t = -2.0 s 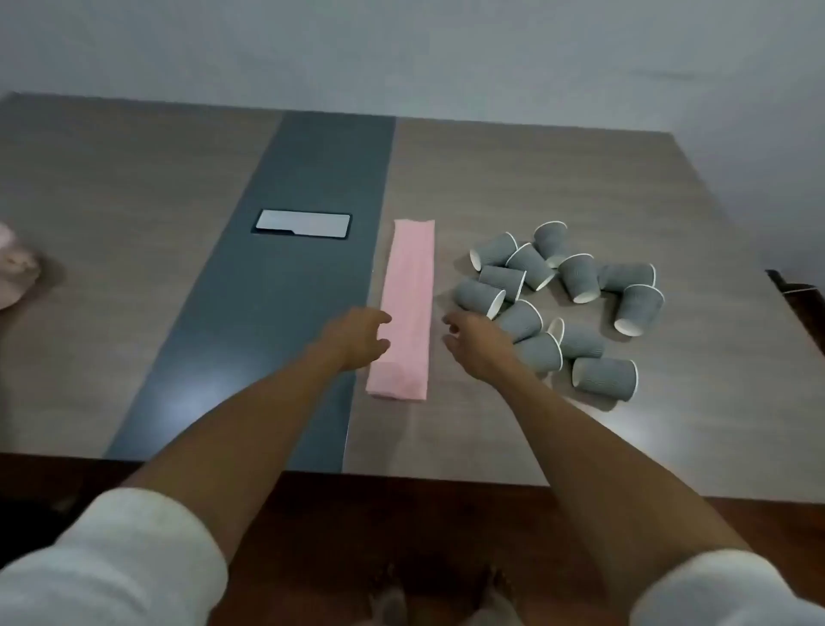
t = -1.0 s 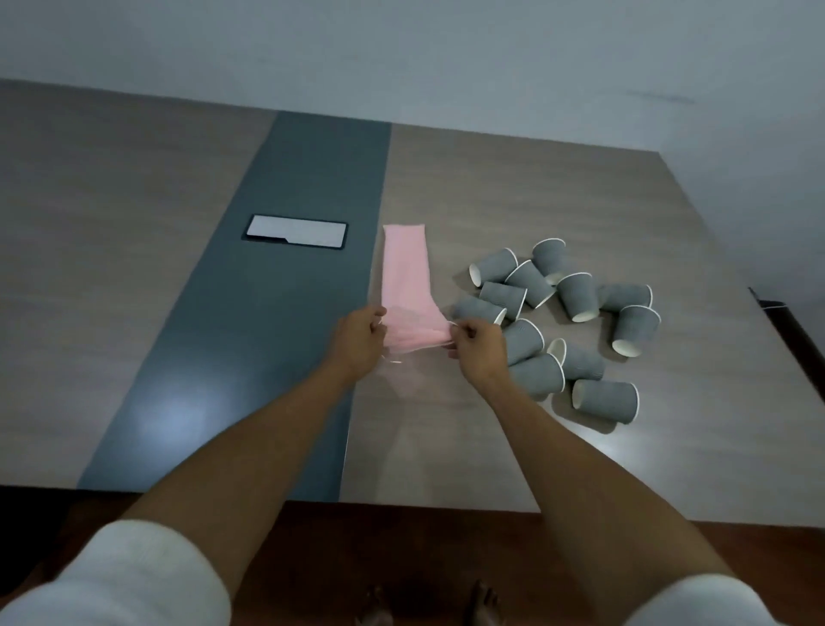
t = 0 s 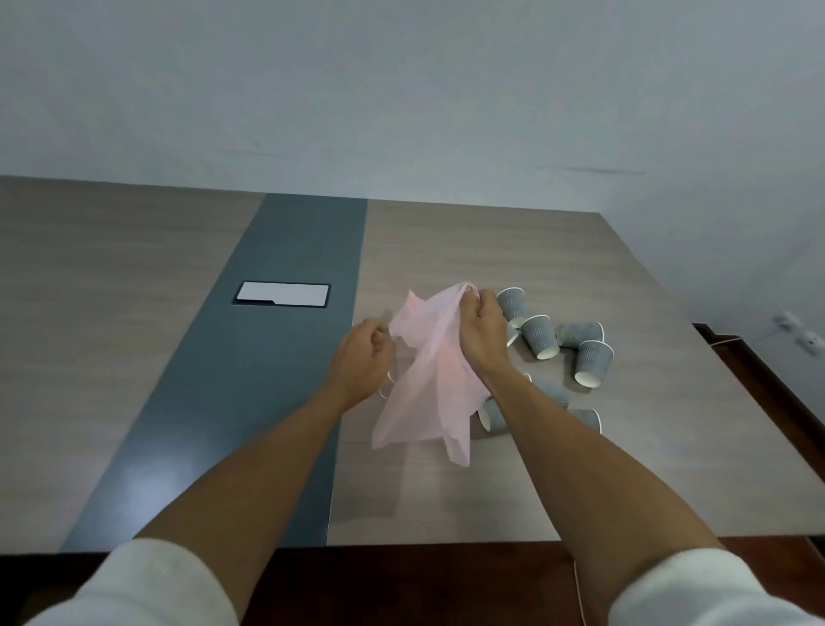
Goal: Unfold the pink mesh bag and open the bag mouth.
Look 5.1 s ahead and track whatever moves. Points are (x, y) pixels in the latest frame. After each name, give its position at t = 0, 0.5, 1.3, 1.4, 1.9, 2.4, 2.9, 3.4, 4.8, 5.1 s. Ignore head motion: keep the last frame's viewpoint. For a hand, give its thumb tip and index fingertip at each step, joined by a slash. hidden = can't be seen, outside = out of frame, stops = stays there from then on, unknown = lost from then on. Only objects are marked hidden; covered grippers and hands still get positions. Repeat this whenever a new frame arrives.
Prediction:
pink mesh bag: (432, 374) (443, 374) (427, 396) (424, 399) (423, 410) (415, 397) (406, 435) (410, 382) (376, 306) (399, 310)
left hand: (392, 342)/(389, 337) (431, 374)/(420, 366) (340, 366)/(339, 375) (350, 350)/(346, 374) (398, 317)/(396, 324) (337, 314)/(338, 333) (412, 356)/(411, 346) (341, 301)/(338, 307) (323, 269)/(304, 274) (337, 289)/(350, 276)
right hand: (472, 288)/(467, 312) (479, 288)/(485, 324) (487, 356)/(478, 358) (480, 357)/(471, 360) (446, 343)/(491, 333) (494, 368)/(475, 370) (464, 326)/(449, 345) (478, 371)/(471, 365) (436, 270)/(424, 237) (458, 316)/(457, 314)

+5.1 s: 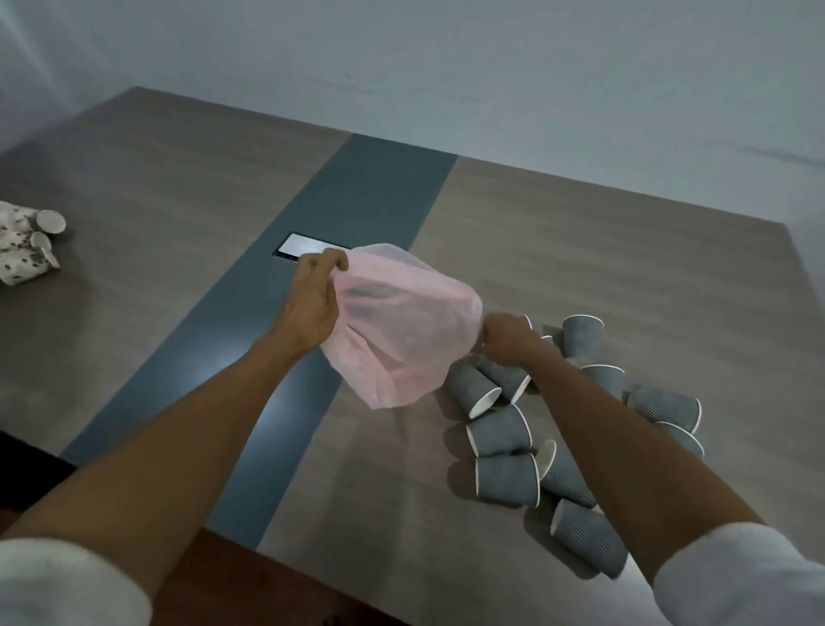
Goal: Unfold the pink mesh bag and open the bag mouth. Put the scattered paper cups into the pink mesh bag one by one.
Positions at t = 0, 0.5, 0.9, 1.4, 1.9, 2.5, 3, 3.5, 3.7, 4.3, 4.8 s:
pink mesh bag: (400, 325) (385, 325) (393, 328) (438, 314) (438, 325) (435, 330) (438, 324) (430, 324) (422, 319) (435, 262) (480, 292)
gray paper cup: (505, 378) (501, 371) (469, 338) (411, 315) (404, 331) (408, 332) (409, 324) (409, 310) (409, 305) (409, 288) (468, 292)
gray paper cup: (473, 390) (473, 390) (473, 390) (473, 390) (510, 380) (458, 336) (450, 315) (429, 317) (408, 308) (401, 244) (508, 279)
gray paper cup: (518, 327) (518, 327) (518, 327) (518, 327) (518, 327) (514, 331) (511, 335) (460, 309) (386, 342) (423, 303) (482, 318)
left hand: (322, 287)/(344, 273) (342, 319)/(341, 260) (354, 323)/(361, 259) (407, 303)/(407, 236) (392, 310)/(384, 244) (408, 312)/(400, 245) (405, 311)/(399, 246) (415, 298)/(405, 236) (408, 293)/(400, 230) (387, 252)/(372, 191) (434, 298)/(412, 253)
right hand: (484, 344)/(486, 339) (489, 379)/(477, 373) (490, 334)/(494, 342) (473, 309)/(470, 319) (526, 381)/(501, 364) (484, 338)/(470, 333) (524, 320)/(533, 323) (487, 311)/(488, 318) (472, 327)/(468, 325) (513, 253)/(511, 273) (571, 324)/(571, 320)

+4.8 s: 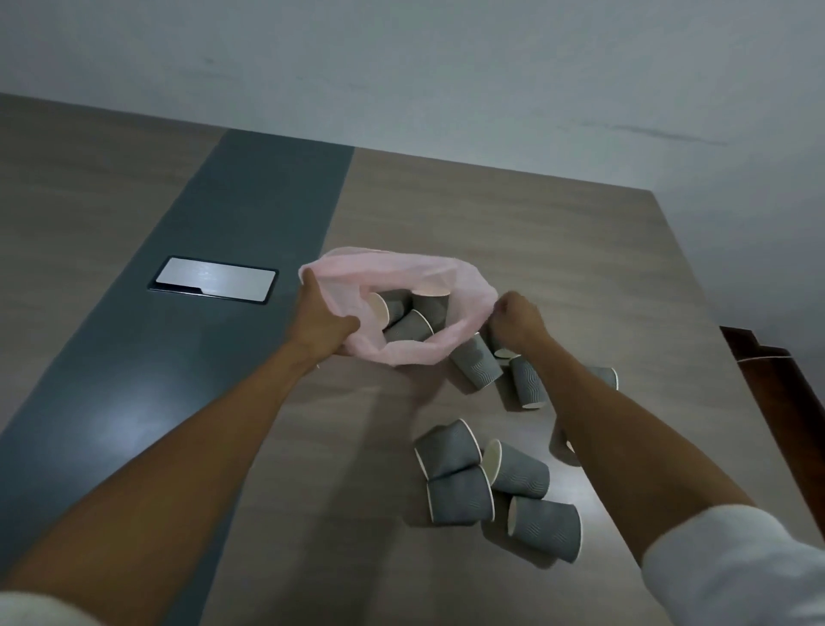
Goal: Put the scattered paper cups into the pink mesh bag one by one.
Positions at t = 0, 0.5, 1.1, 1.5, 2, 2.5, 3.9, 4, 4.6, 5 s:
pink mesh bag: (402, 306) (408, 308) (415, 310) (422, 308) (425, 304) (423, 296) (417, 291) (424, 295) (423, 312) (412, 305)
gray paper cup: (389, 307) (395, 306) (399, 307) (401, 306) (406, 304) hidden hidden hidden hidden hidden
gray paper cup: (431, 307) (442, 305) (442, 318) (443, 310) (448, 305) hidden hidden hidden hidden hidden
gray paper cup: (409, 330) (416, 329) (412, 333) (420, 333) (430, 328) (428, 327) hidden hidden hidden hidden
gray paper cup: (476, 361) (465, 361) (450, 276) (393, 324) (393, 326) hidden hidden hidden hidden hidden
gray paper cup: (503, 346) (503, 346) (503, 346) (505, 332) (507, 324) (437, 288) (401, 272) (402, 275) (395, 289) (390, 286)
gray paper cup: (527, 383) (527, 383) (527, 383) (527, 383) (527, 383) (527, 383) (418, 307) (420, 307) (416, 315) (415, 316)
gray paper cup: (447, 449) (447, 449) (447, 449) (447, 449) (447, 449) (447, 449) (447, 449) (447, 449) (463, 388) (405, 322)
left hand: (353, 321)/(319, 272) (359, 320)/(343, 259) (379, 325)/(379, 253) (386, 318)/(385, 252) (384, 323)/(358, 252) (389, 304)/(375, 240) (395, 303)/(371, 230) (399, 308)/(376, 236) (394, 329)/(375, 265) (380, 321)/(367, 251)
right hand: (496, 321)/(495, 316) (469, 371)/(459, 330) (464, 283)/(471, 286) (517, 319)/(512, 308) (514, 307)/(520, 306) (474, 294)/(464, 297) (475, 302)/(469, 312) (480, 354)/(479, 362) (483, 368)/(484, 374) (435, 323)/(425, 328)

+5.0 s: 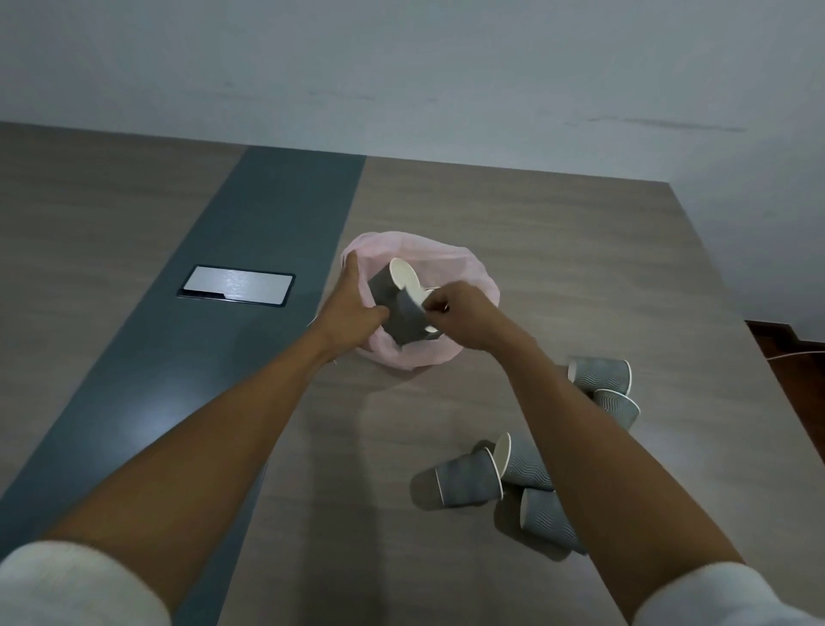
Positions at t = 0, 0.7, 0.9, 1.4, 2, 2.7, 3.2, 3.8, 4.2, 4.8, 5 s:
pink mesh bag: (415, 299) (420, 311) (420, 310) (409, 303) (408, 308) (494, 310) (502, 313) (500, 314) (508, 314) (507, 324) (491, 327)
gray paper cup: (410, 316) (411, 354) (411, 353) (408, 340) (403, 341) hidden hidden hidden hidden hidden hidden
gray paper cup: (468, 479) (464, 474) (446, 453) (409, 282) (385, 305) hidden hidden hidden hidden hidden hidden
gray paper cup: (599, 376) (599, 376) (599, 376) (599, 376) (599, 376) (599, 376) (599, 374) (518, 278) (491, 308) (478, 320) (474, 317)
gray paper cup: (616, 409) (616, 409) (616, 409) (616, 409) (616, 409) (616, 409) (616, 409) (616, 409) (616, 409) (631, 317) (557, 286)
left hand: (384, 315)/(371, 249) (391, 320)/(379, 267) (390, 323)/(371, 264) (378, 312)/(365, 242) (360, 305)/(334, 251) (438, 317)/(431, 264) (451, 323)/(439, 268) (467, 314)/(447, 257) (480, 334)/(453, 281) (484, 351)/(449, 289) (474, 349)/(441, 289)
right hand: (438, 316)/(429, 321) (495, 488)/(456, 436) (470, 468)/(452, 428) (412, 297)/(439, 262) (479, 302)/(478, 306) (583, 310)/(582, 289) (612, 361)/(615, 373) (541, 279)/(534, 274) (613, 367)/(615, 348) (624, 322)/(619, 318) (564, 296)/(561, 291)

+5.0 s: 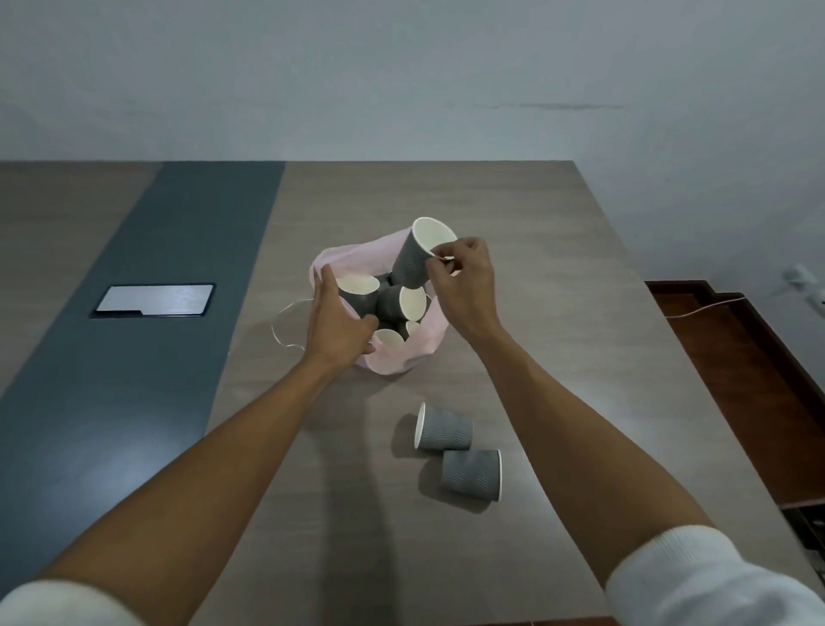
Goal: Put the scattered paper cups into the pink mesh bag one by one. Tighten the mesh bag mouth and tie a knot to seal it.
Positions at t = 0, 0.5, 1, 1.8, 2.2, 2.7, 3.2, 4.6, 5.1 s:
pink mesh bag: (384, 302) (389, 302) (382, 310) (382, 304) (385, 317) (374, 362) (373, 371) (378, 332) (402, 285)
gray paper cup: (358, 293) (353, 298) (348, 311) (347, 293) (349, 308) hidden hidden hidden hidden
gray paper cup: (421, 253) (386, 309) (383, 318) (381, 313) (384, 326) (379, 379) (384, 392) (387, 341) hidden
gray paper cup: (443, 428) (443, 428) (439, 415) (348, 318) (349, 327) (346, 372) (339, 380) hidden hidden
gray paper cup: (472, 474) (472, 474) (472, 474) (472, 474) (472, 474) (436, 465) (481, 336) (362, 299) (382, 252)
left hand: (368, 323)/(334, 273) (374, 335)/(332, 273) (371, 354)/(328, 288) (363, 341)/(328, 285) (378, 364)/(331, 307) (382, 433)/(327, 353) (377, 438)/(324, 359) (303, 300)/(302, 290) (271, 242)/(278, 237)
right hand: (438, 263)/(435, 259) (447, 378)/(434, 380) (445, 403)/(438, 400) (399, 316)/(387, 293) (464, 350)/(464, 347) (483, 443)/(485, 454) (496, 362)/(495, 359) (472, 254)/(459, 246) (569, 235)/(546, 209)

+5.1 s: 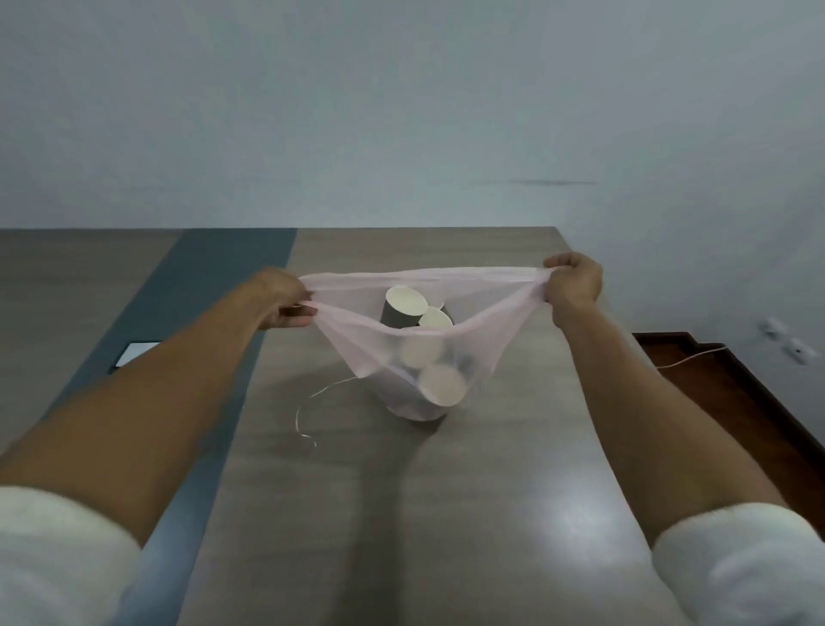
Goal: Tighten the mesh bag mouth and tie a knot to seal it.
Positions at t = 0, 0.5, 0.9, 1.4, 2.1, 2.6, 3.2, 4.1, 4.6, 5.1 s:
pink mesh bag: (420, 336) (423, 347) (418, 352) (427, 364) (425, 379) (422, 390) (411, 390) (392, 390) (397, 395) (410, 417)
left hand: (306, 299)/(312, 295) (319, 284)/(320, 281) (313, 271)/(310, 291) (322, 277)/(324, 288) (422, 329)/(419, 313) (426, 341)/(422, 328) (405, 342)/(405, 348) (367, 352)/(319, 284) (383, 375)/(369, 350) (403, 320)/(404, 333)
right hand: (565, 291)/(544, 270) (571, 295)/(561, 284) (559, 296)/(561, 315) (471, 301)/(479, 273) (444, 310)/(453, 327) (452, 335)/(455, 356) (460, 355)/(470, 345) (418, 348)/(448, 318) (422, 329)/(456, 315) (432, 343)/(440, 330)

